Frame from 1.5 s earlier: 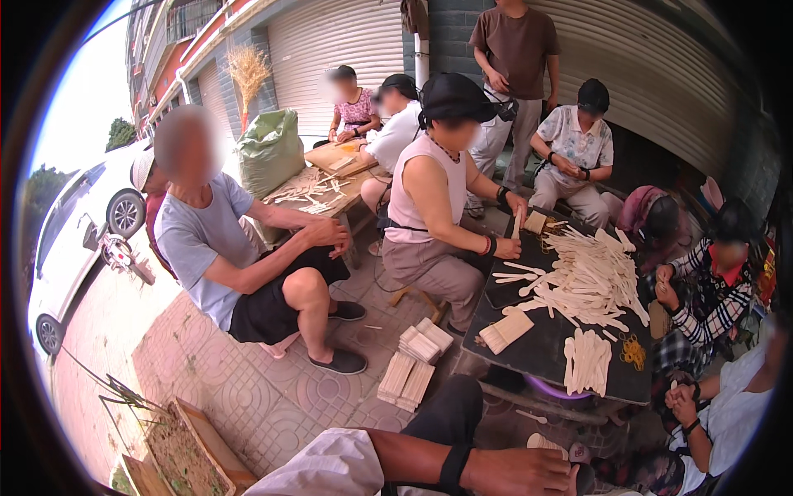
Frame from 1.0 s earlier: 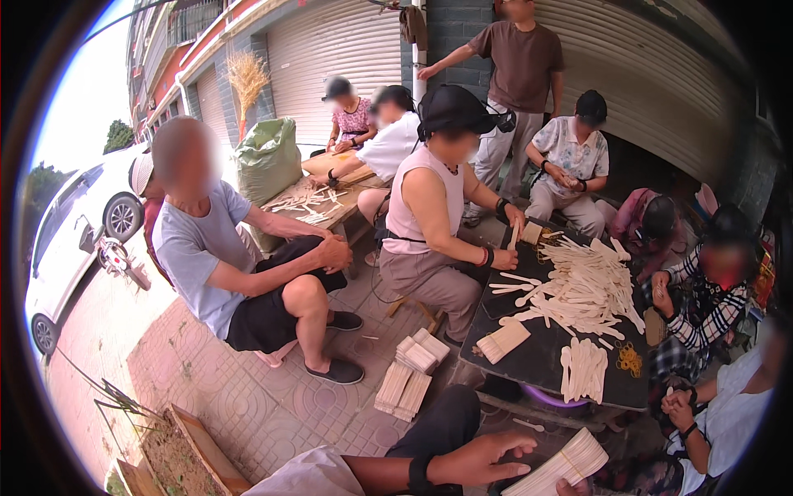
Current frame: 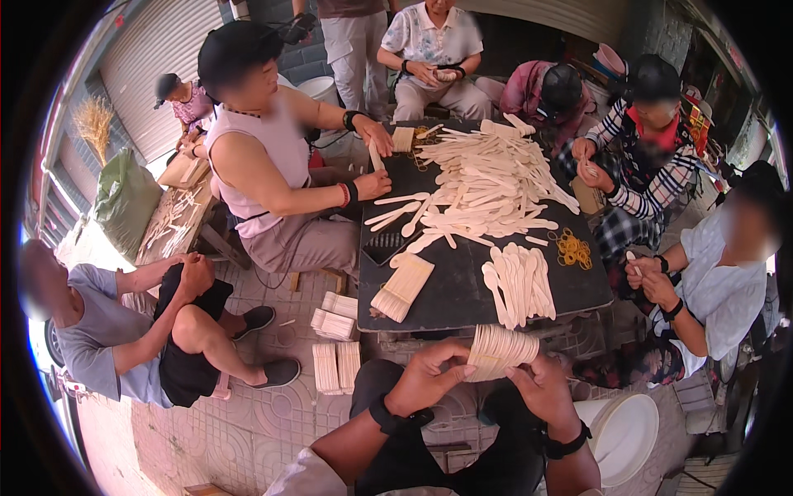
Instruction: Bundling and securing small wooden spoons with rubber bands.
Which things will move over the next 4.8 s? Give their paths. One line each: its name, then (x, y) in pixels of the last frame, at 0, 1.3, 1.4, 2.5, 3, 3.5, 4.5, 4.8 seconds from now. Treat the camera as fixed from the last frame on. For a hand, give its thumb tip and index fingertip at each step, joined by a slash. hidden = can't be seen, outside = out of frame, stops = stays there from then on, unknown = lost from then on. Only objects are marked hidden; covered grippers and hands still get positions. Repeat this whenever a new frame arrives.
wooden spoon bundle with one rubber band: (502, 352) (479, 289) (479, 290) (483, 286) (480, 284) (479, 283) (484, 293) (477, 294)
left hand: (472, 370)/(476, 357) (471, 300)/(474, 273) (471, 300)/(473, 273) (470, 295)/(472, 272) (468, 293)/(469, 280) (465, 299)/(469, 284) (469, 302)/(475, 290) (469, 303)/(473, 292)
right hand: (508, 370)/(506, 354) (477, 301)/(483, 274) (477, 302)/(483, 275) (483, 299)/(488, 275) (487, 294)/(493, 273) (480, 301)/(481, 285) (476, 304)/(476, 291) (476, 305)/(476, 291)

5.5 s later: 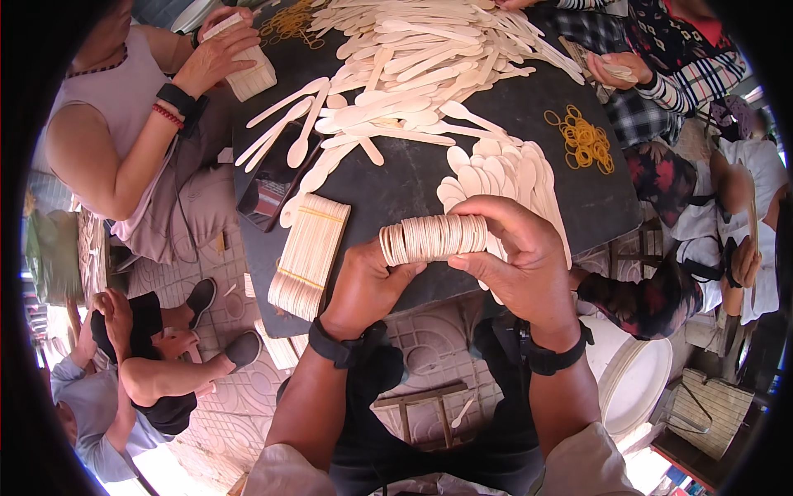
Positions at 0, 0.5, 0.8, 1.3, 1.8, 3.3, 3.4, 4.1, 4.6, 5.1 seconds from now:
wooden spoon bundle with one rubber band: (434, 239) (437, 237) (443, 237) (445, 240) (445, 243) (438, 234) (438, 234) (428, 244) (426, 238) (433, 219)
left hand: (427, 261)/(433, 240) (431, 264)/(435, 240) (422, 267)/(416, 218) (424, 267)/(413, 220) (424, 271)/(418, 222) (419, 270)/(408, 211) (416, 265)/(409, 215) (426, 265)/(425, 249) (425, 265)/(420, 242) (421, 263)/(420, 230)
right hand: (454, 263)/(461, 212) (460, 258)/(467, 211) (463, 257)/(472, 209) (462, 263)/(473, 216) (461, 263)/(470, 217) (462, 265)/(467, 206) (462, 261)/(465, 211) (450, 258)/(443, 233) (440, 266)/(438, 229) (437, 259)/(440, 222)

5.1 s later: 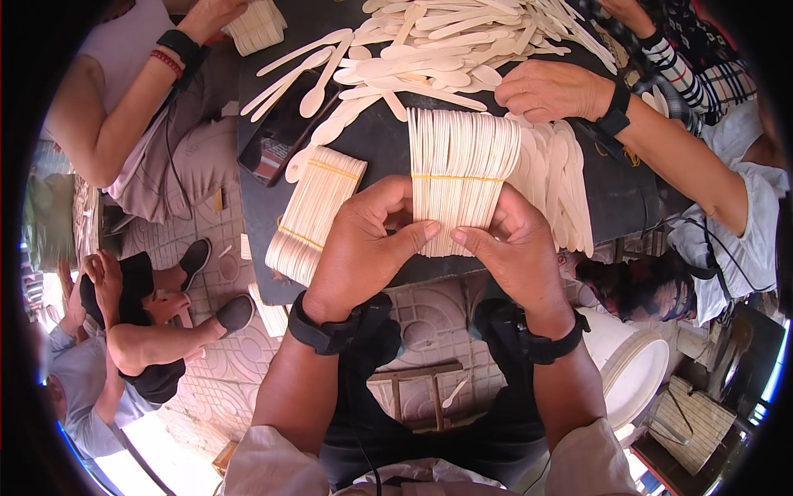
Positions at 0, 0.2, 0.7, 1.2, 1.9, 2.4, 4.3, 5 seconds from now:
wooden spoon bundle with one rubber band: (458, 184) (456, 201) (461, 217) (464, 220) (467, 235) (488, 225) (461, 231) (494, 312)
left hand: (441, 230)/(442, 194) (433, 232)/(443, 200) (431, 231)/(440, 209) (431, 233)/(436, 218) (428, 236)/(433, 217) (437, 248)/(438, 231) (435, 234)/(440, 205) (467, 313)/(487, 263)
right hand: (459, 228)/(465, 188) (457, 231)/(457, 202) (455, 231)/(454, 211) (464, 233)/(463, 214) (473, 238)/(471, 212) (486, 245)/(486, 220) (535, 230)/(498, 208) (529, 379)/(470, 243)

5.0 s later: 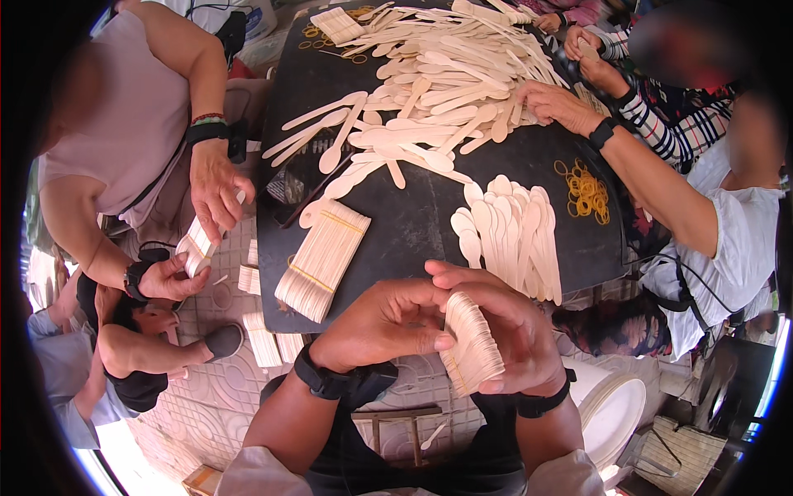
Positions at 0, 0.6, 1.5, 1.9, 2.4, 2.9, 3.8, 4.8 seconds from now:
wooden spoon bundle with one rubber band: (471, 343) (434, 315) (441, 294) (439, 292) (448, 294) (460, 320) (431, 344) (426, 348)
wooden spoon bundle with two rubber bands: (322, 260) (322, 260) (322, 260) (322, 260) (323, 251) (420, 318) (404, 343) (398, 345)
left hand: (450, 345)/(467, 306) (441, 317)/(430, 275) (430, 311)/(412, 307) (428, 309)/(401, 313) (358, 243)/(334, 196) (410, 363)/(428, 257) (402, 381)/(427, 290) (402, 384)/(427, 298)
right hand: (499, 394)/(454, 288) (421, 338)/(441, 277) (428, 310)/(460, 255) (430, 308)/(460, 253) (435, 312)/(466, 251) (434, 354)/(459, 266) (415, 375)/(429, 293) (417, 371)/(425, 293)

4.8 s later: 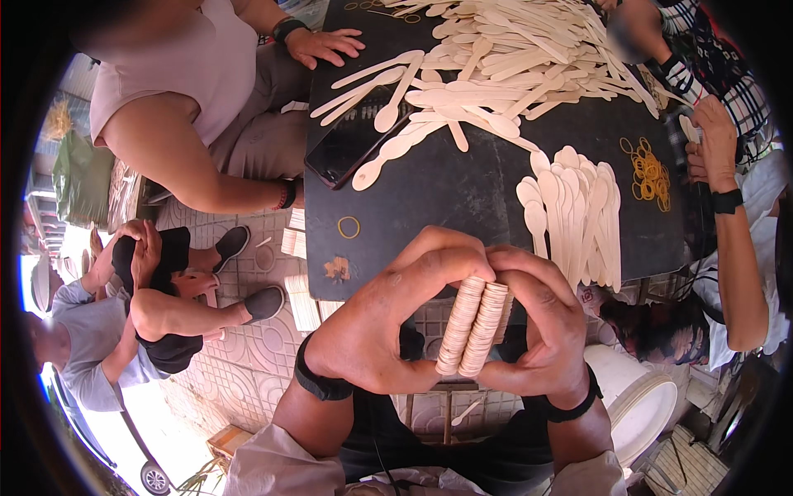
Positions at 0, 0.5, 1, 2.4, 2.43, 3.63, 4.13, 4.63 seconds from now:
wooden spoon bundle with one rubber band: (486, 329) (485, 341) (470, 337) (636, 326) (639, 325) (674, 316) (673, 314) (662, 318)
wooden spoon bundle with two rubber bands: (460, 326) (460, 337) (439, 333) (407, 236) stops
glass tea bottle with metal lid: hidden hidden hidden (712, 34) (712, 34) (760, 328) (465, 336) hidden
left hand: (455, 366)/(494, 274) (453, 374)/(492, 288) (441, 369)/(475, 286) (674, 44)/outside (669, 42)/outside (758, 339)/(751, 154) (468, 341)/(456, 306) (467, 306)/(457, 288)
right hand: (470, 353)/(492, 267) (468, 366)/(492, 281) (457, 362)/(480, 274) (628, 337)/(652, 266) (629, 337)/(653, 266) (698, 322)/(693, 249) (700, 328)/(687, 245) (691, 380)/(690, 261)

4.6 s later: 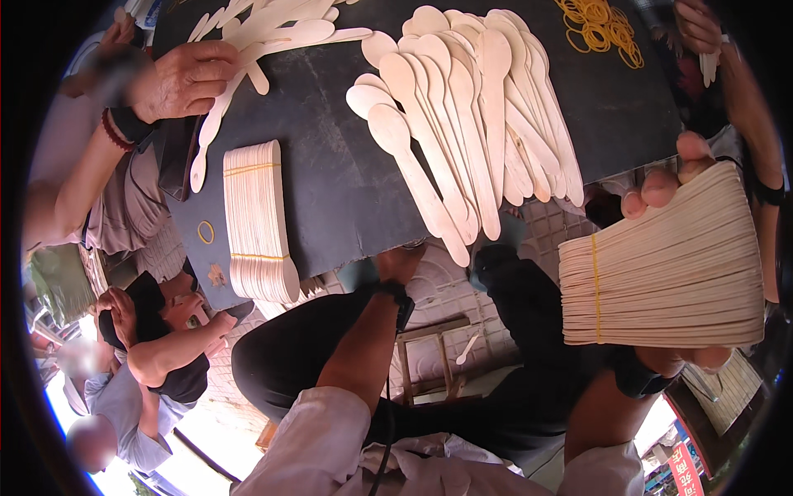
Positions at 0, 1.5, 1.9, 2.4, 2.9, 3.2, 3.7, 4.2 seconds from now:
wooden spoon bundle with one rubber band: (663, 273) (651, 270) (676, 278) (677, 287) (681, 303) (671, 295) (664, 291) (657, 289)
single wooden spoon: (416, 181) (391, 161) (375, 151) (381, 146) (373, 158) (374, 155) (359, 132) (346, 111)
left hand: (426, 242)/(409, 225) (395, 152)/(379, 156) (370, 125)/(353, 137) (413, 114)/(381, 126) (382, 112)/(365, 124) (384, 111)/(361, 118) (370, 85)/(346, 80) (348, 75)/(336, 74)
right hand: (705, 397)/(706, 158) (707, 287)/(672, 117) (728, 285)/(699, 121) (716, 300)/(698, 132) (719, 314)/(703, 143) (712, 307)/(692, 132) (699, 307)/(680, 127) (688, 299)/(679, 128)

